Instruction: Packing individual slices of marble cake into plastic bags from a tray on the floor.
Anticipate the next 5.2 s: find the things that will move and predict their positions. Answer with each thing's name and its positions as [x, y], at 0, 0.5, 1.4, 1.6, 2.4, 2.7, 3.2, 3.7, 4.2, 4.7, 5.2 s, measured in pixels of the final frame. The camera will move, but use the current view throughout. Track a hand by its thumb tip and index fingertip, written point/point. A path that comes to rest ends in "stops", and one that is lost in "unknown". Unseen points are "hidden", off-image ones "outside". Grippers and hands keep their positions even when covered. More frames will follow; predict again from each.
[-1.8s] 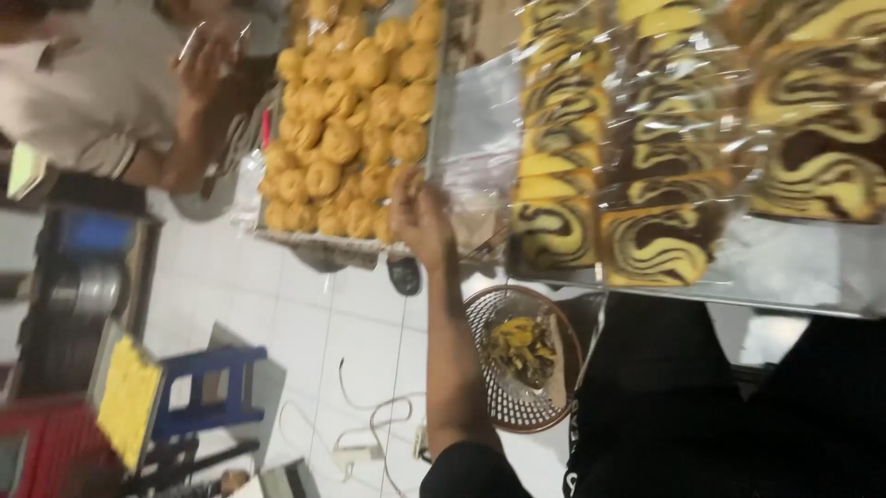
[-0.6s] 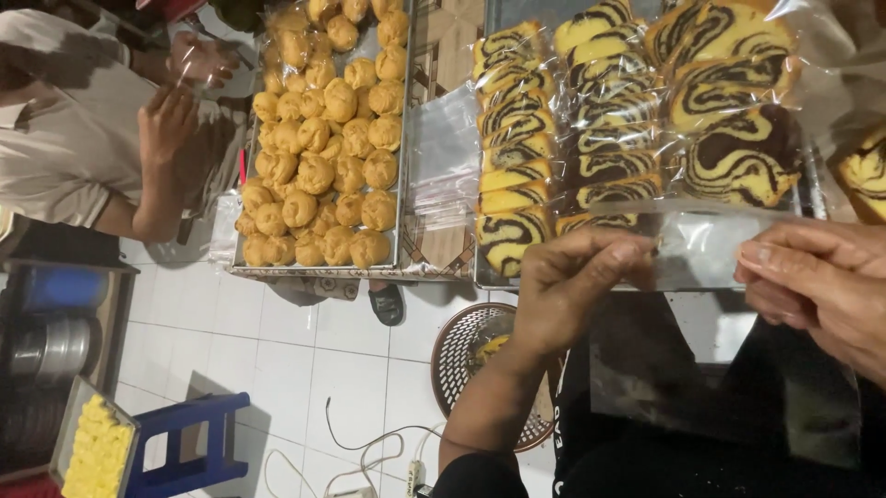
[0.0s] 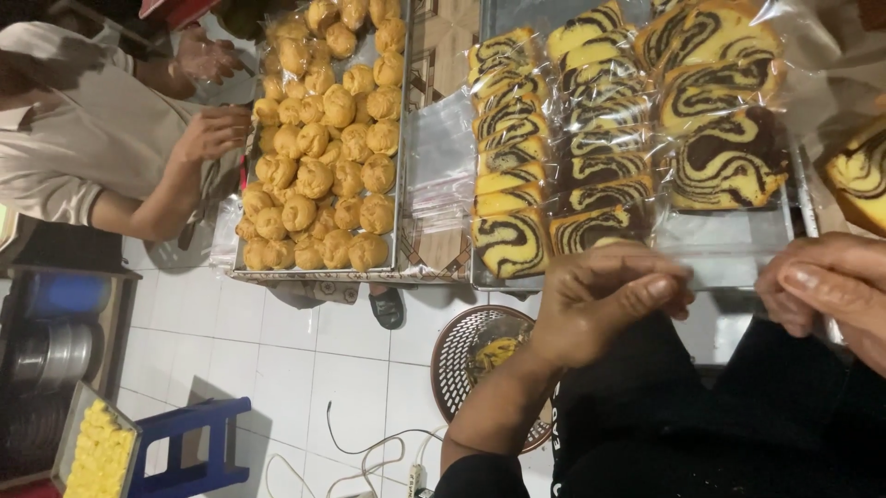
clear plastic bag: [731, 302] [727, 313] [736, 351] [744, 370] [792, 380] [764, 406] [779, 409] [846, 406] [841, 430] [813, 436] [857, 428]
left hand: [665, 291]/[682, 274] [702, 315]/[678, 306] [684, 351]/[707, 351] [696, 360]/[708, 355] [691, 366]/[722, 366] [694, 382]/[714, 377] [708, 389]/[733, 372] [777, 385]/[791, 358] [826, 389]/[799, 389] [783, 398]/[794, 382] [826, 401]/[875, 366]
right hand: [794, 273]/[768, 306] [750, 319]/[724, 251] [779, 331]/[763, 326] [815, 381]/[805, 388] outside outside outside unknown

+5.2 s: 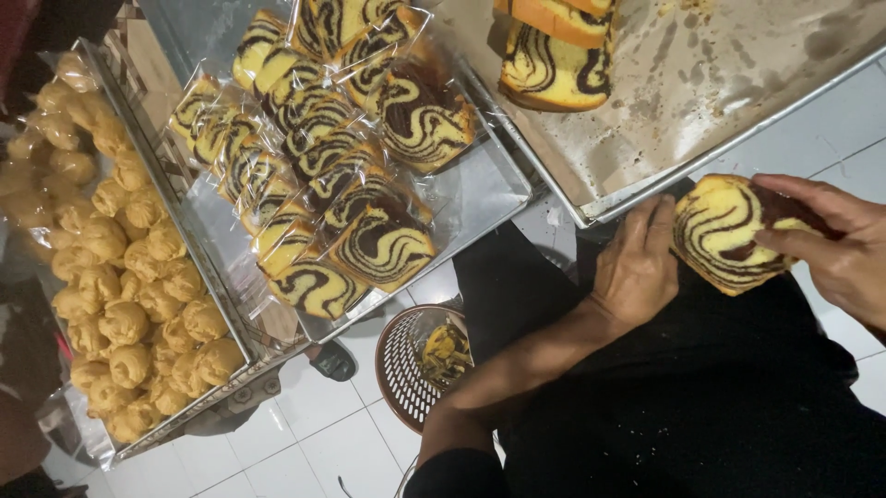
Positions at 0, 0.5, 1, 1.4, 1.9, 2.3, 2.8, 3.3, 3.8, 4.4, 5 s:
marble cake slice: [741, 232] [709, 238] [698, 238] [675, 225] [658, 229] [667, 240] [679, 272] [657, 284] [680, 306] [629, 336] [647, 388]
clear plastic bag: [688, 256] [677, 246] [673, 246] [654, 235] [650, 234] [661, 240] [677, 270] [665, 281] [690, 296] [645, 313] [669, 345]
left hand: [659, 245]/[668, 197] [666, 258]/[653, 202] [677, 247]/[651, 200] [660, 262]/[637, 203] [624, 251]/[649, 219] [637, 270]/[647, 227] [648, 273]/[642, 222] [638, 278]/[641, 270] [661, 290]/[671, 288] [556, 262]/[563, 264] [561, 353]/[572, 350]
right hand: [770, 240]/[759, 179] [724, 236]/[700, 196] [709, 228]/[679, 200] [686, 220]/[669, 184] [675, 210]/[665, 175] [702, 220]/[687, 204] [689, 246]/[666, 205] [676, 252]/[646, 220] [711, 245]/[664, 203] [745, 317]/[735, 252] [777, 310]/[753, 275]

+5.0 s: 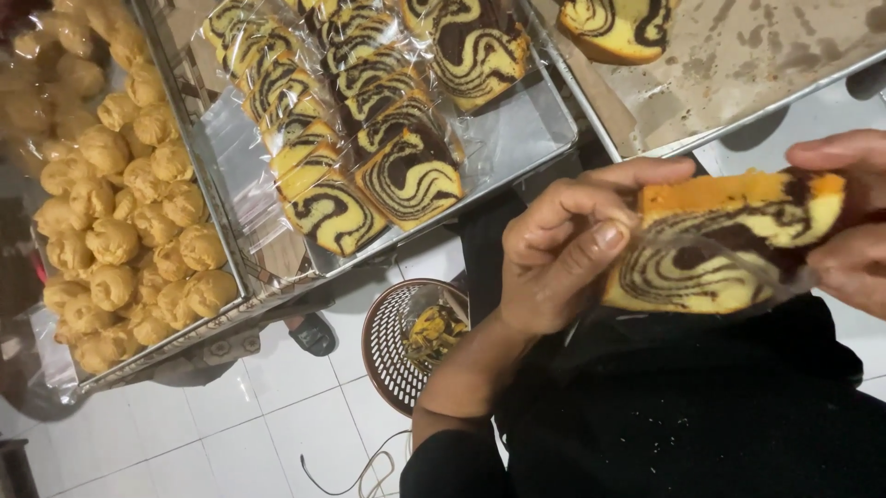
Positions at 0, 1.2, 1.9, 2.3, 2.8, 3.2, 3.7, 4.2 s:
marble cake slice: [723, 243] [721, 215] [687, 242] [648, 234] [607, 254] [591, 258] hidden hidden
clear plastic bag: [713, 263] [748, 214] [712, 246] [670, 228] [603, 239] [589, 248] [585, 234] [591, 236]
left hand: [622, 230]/[636, 223] [674, 228]/[681, 219] [695, 217]/[689, 192] [658, 202]/[661, 185] [570, 216]/[572, 210] [556, 240]/[553, 225] [577, 253]/[580, 243] [587, 273]/[582, 283]
right hand: [809, 258]/[790, 220] [829, 191]/[797, 173] [775, 190]/[757, 163] [710, 203]/[696, 196] [625, 196]/[606, 185] [610, 213]/[598, 208] [611, 236]/[595, 226] [616, 238]/[619, 242]

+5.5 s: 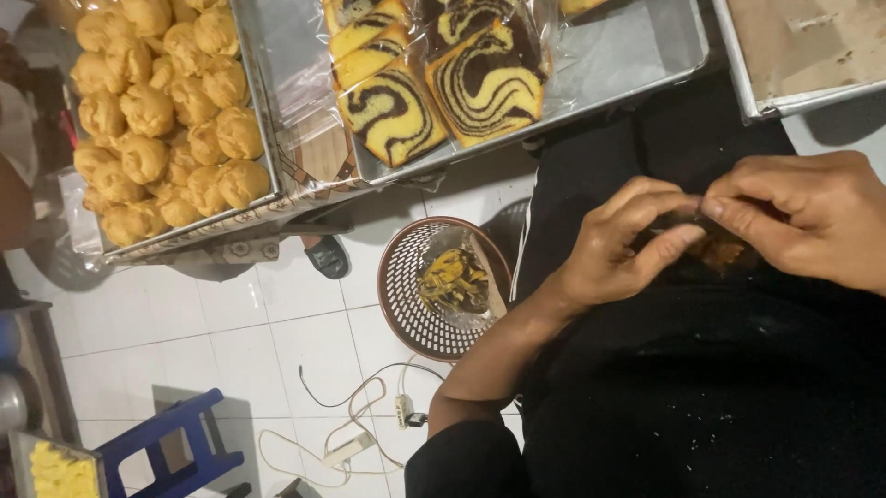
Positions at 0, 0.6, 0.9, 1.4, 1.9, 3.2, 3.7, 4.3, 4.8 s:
marble cake slice: [717, 249] hidden hidden hidden hidden [717, 231] [713, 235] [709, 228] [717, 214]
clear plastic bag: [706, 238] [695, 203] [688, 203] [693, 217] [719, 231] [733, 230] [723, 224] [726, 215] [726, 209]
left hand: [688, 234]/[692, 208] [685, 216]/[695, 203] [679, 213]/[684, 209] [678, 234]/[682, 222] [691, 241]/[697, 234] [688, 170]/[699, 160] [668, 191]/[678, 185] [649, 182]/[665, 180] [652, 192]/[664, 189]
right hand: [721, 213]/[713, 214] [727, 197]/[721, 184] [716, 206]/[718, 204] [719, 205]/[727, 214] [752, 207]/[764, 226] [788, 224]/[777, 164] [838, 182]/[801, 179] [846, 211]/[841, 192] [836, 176]/[818, 172]

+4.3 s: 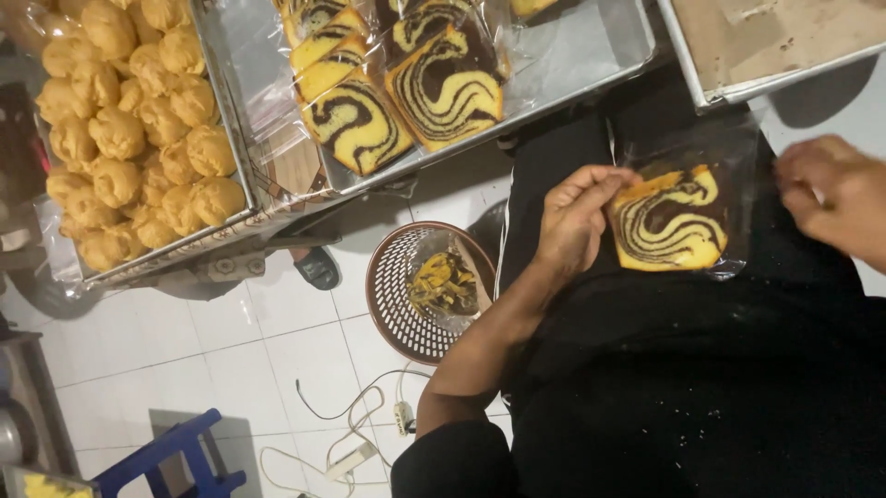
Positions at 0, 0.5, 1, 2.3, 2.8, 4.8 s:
marble cake slice: [670, 221] [676, 207] [746, 154] [719, 184] [719, 185] [567, 42]
clear plastic bag: [685, 208] [684, 202] [758, 164] [724, 182] [723, 182] [575, 44]
left hand: [610, 180]/[625, 178] [612, 191]/[623, 187] [699, 190]/[701, 161] [667, 221]/[668, 217] [665, 202]/[664, 207] [291, 166]/[283, 161]
right hand: [799, 194]/[792, 176] [784, 162]/[767, 159] [856, 147]/[841, 151] [797, 215]/[784, 224] [785, 207]/[781, 234] unknown

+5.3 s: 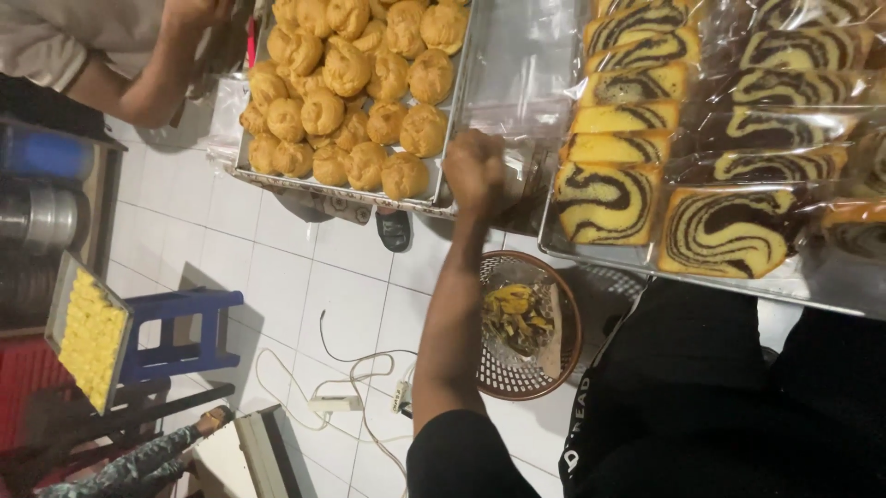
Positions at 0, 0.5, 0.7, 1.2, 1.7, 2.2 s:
clear plastic bag: [507, 163] [628, 228] [882, 348] outside outside outside
left hand: [496, 141]/[492, 146] [626, 178]/[623, 199] [877, 297]/[865, 318] outside outside outside

